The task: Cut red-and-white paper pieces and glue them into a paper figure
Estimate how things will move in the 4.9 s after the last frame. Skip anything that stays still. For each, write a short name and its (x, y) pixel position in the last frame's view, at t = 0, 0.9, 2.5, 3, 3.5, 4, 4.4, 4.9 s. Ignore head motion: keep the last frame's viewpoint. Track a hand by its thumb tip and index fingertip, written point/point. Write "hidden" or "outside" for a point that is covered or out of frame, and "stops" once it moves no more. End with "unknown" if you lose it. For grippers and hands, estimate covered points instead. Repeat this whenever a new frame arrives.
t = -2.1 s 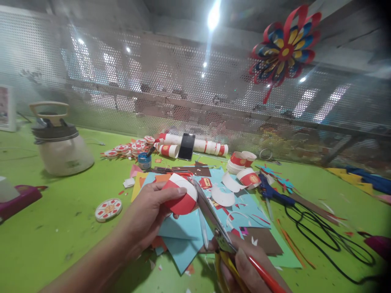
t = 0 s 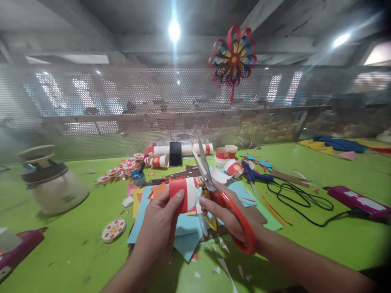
red-and-white paper piece: (184, 195) (175, 189) stops
scissors with red and yellow handles: (211, 186) (203, 210) (201, 209) (204, 211) stops
left hand: (190, 191)/(191, 183) (178, 186)/(181, 181) stops
right hand: (201, 199)/(200, 193) (207, 222)/(193, 218) (214, 204)/(193, 218) (216, 210)/(192, 219) (215, 210)/(192, 221) (214, 209)/(192, 221) (213, 211)/(192, 220) (211, 210)/(192, 220)

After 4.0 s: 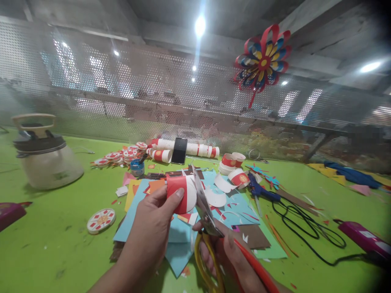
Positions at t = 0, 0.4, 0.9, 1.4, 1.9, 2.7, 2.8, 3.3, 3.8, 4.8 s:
left hand: (187, 188)/(189, 183) (187, 188)/(190, 182) (186, 189)/(190, 181) (186, 189)/(190, 184) (187, 188)/(191, 186) (189, 189)/(193, 186) (189, 189)/(193, 185) (190, 189)/(195, 190) (188, 189)/(193, 187) (183, 189)/(188, 192)

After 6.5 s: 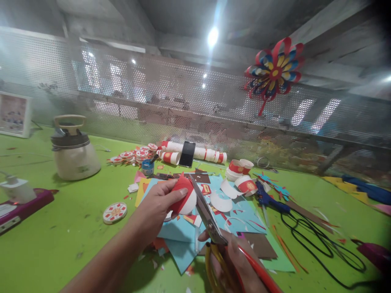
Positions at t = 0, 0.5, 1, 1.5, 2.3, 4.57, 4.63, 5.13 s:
right hand: (228, 237)/(202, 244) (226, 236)/(201, 244) (224, 236)/(201, 242) (237, 245)/(209, 249) (224, 239)/(207, 253) (222, 236)/(200, 246) (223, 236)/(201, 247) (227, 236)/(203, 247)

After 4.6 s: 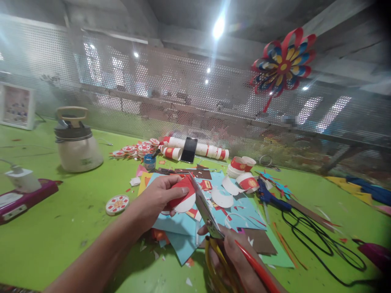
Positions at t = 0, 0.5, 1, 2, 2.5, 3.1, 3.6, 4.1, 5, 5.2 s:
red-and-white paper piece: (183, 195) (186, 196) (187, 196) (186, 196) (185, 197) (186, 197) (193, 190) (188, 190) stops
left hand: (194, 190)/(192, 193) (197, 191)/(195, 195) (198, 191)/(192, 198) (197, 190)/(196, 195) (196, 190)/(193, 197) (196, 191)/(187, 199) (200, 188)/(200, 188) (195, 185)/(191, 186) (196, 187)/(194, 186) (197, 187)/(195, 186)
right hand: (225, 231)/(202, 240) (229, 231)/(204, 240) (227, 230)/(202, 236) (226, 230)/(202, 239) (224, 231)/(201, 236) (225, 231)/(200, 237) (228, 225)/(206, 230) (239, 231)/(212, 239) (229, 229)/(202, 235) (230, 228)/(202, 235)

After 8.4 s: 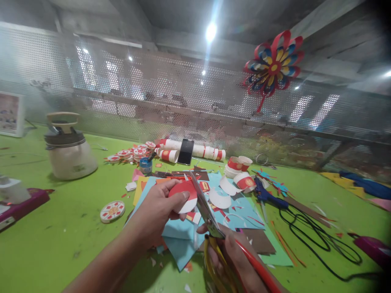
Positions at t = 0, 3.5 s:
red-and-white paper piece: (184, 196) (173, 197)
left hand: (191, 193)/(192, 194) (181, 194)/(176, 196)
right hand: (227, 230)/(200, 239) (220, 236)/(197, 251)

